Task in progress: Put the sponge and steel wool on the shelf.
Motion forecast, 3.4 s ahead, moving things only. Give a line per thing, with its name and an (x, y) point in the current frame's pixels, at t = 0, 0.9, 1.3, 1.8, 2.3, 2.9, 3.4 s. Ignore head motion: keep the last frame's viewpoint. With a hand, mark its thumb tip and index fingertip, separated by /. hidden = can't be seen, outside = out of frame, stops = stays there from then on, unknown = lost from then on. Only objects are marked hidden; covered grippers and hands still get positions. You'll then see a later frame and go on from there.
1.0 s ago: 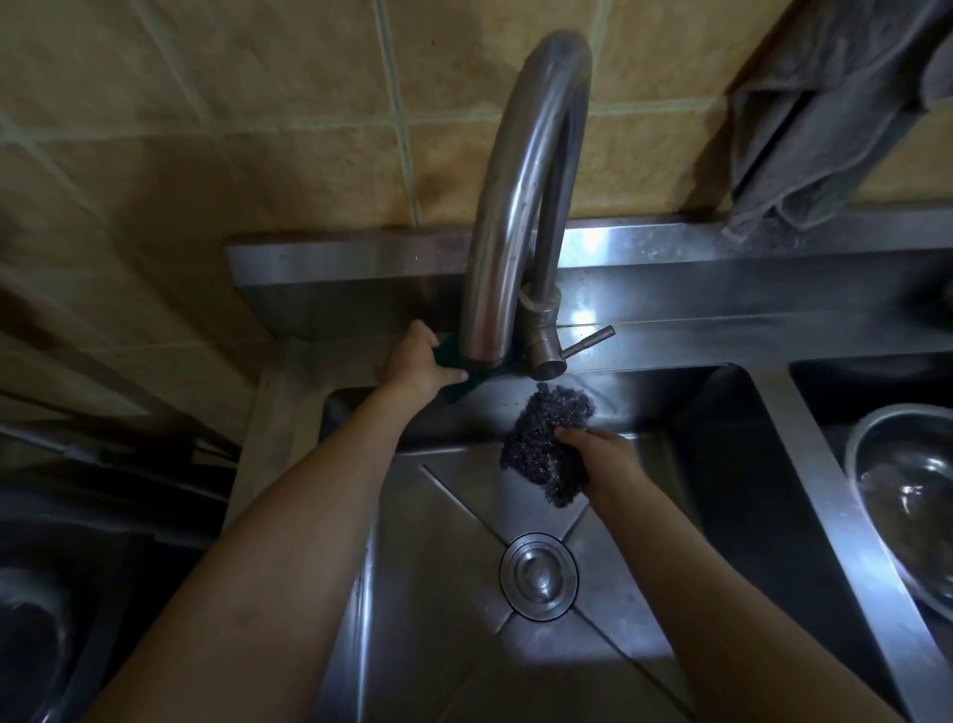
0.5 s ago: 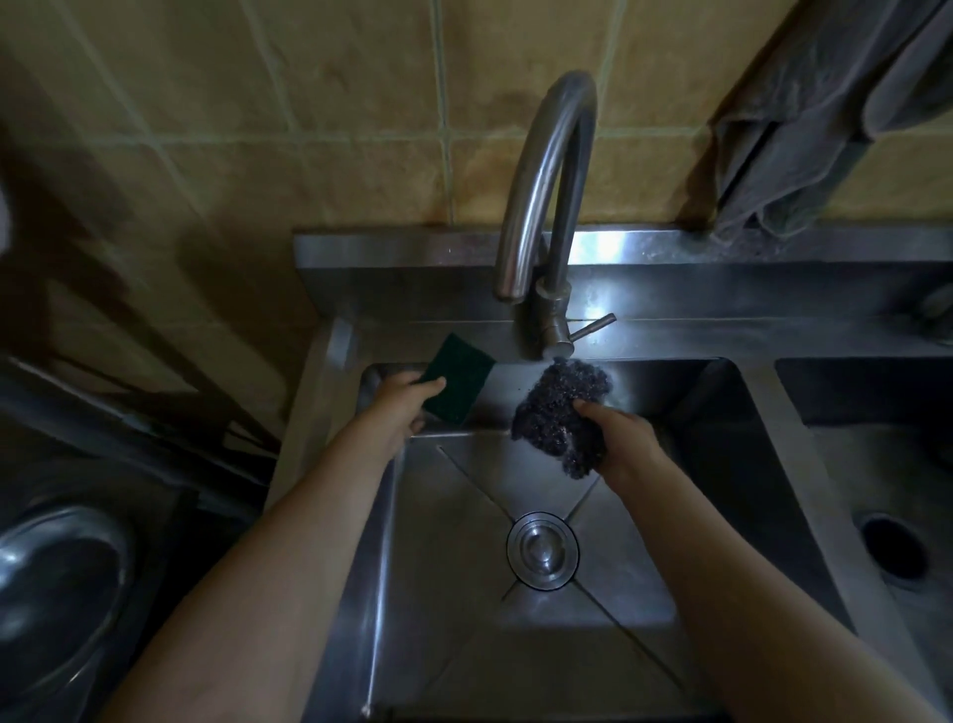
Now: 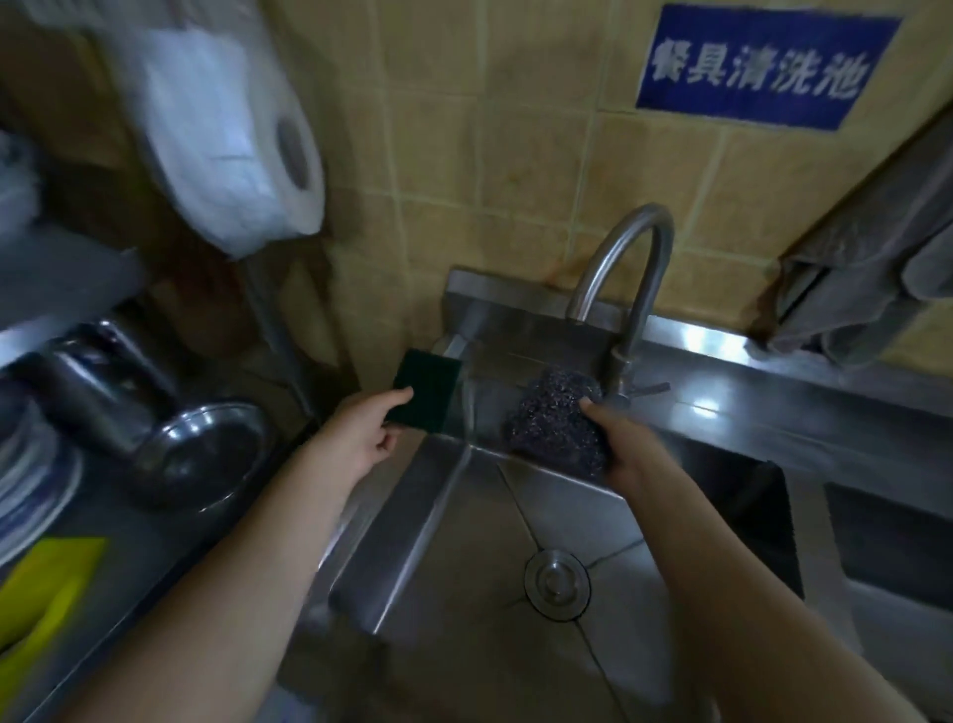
green scouring sponge: (424, 391) outside outside outside outside outside outside
steel wool scrubber: (558, 425) outside outside outside outside outside outside
left hand: (414, 396)/(407, 402) outside outside outside outside outside outside
right hand: (574, 407)/(575, 420) outside outside outside outside outside outside

